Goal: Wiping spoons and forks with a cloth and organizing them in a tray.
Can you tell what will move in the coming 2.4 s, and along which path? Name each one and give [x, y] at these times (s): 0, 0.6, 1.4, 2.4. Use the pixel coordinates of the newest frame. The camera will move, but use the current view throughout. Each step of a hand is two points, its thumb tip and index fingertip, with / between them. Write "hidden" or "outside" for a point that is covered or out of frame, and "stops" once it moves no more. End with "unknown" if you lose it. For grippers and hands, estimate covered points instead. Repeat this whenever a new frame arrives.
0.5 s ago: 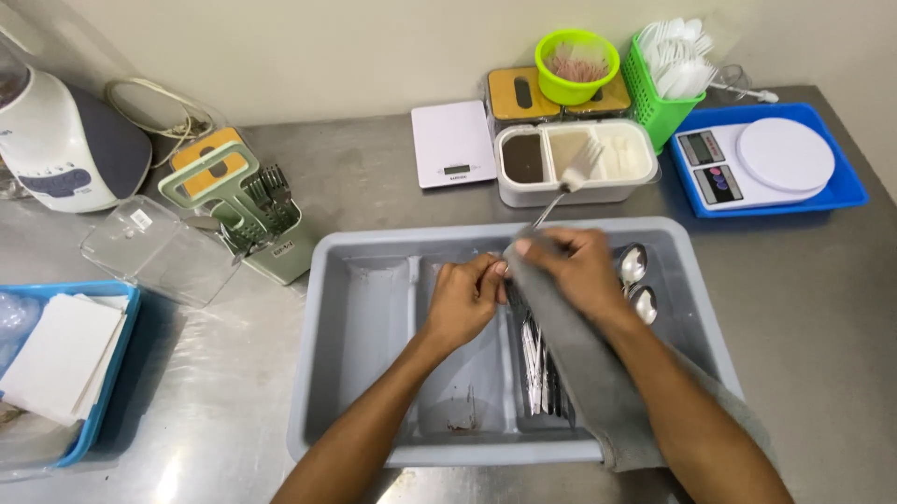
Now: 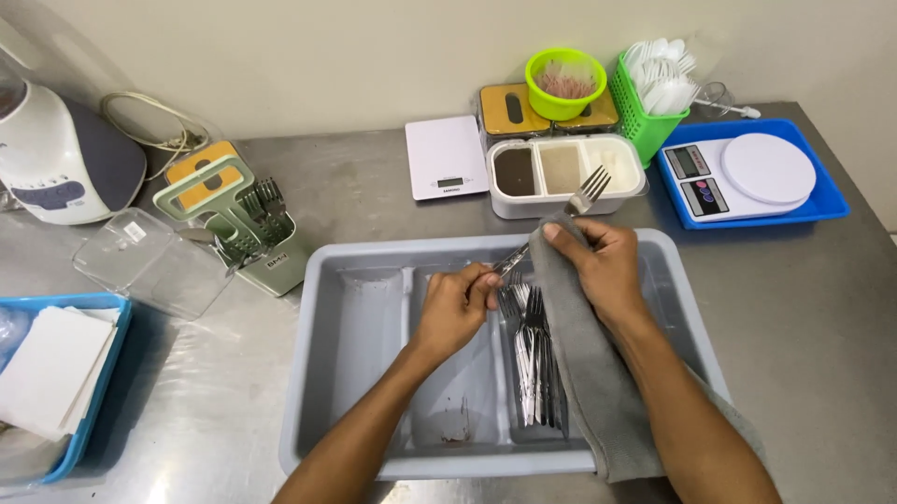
left hand: [493, 273]/[501, 288] [490, 273]/[496, 290] [496, 278]/[495, 264] [498, 276]/[505, 289]

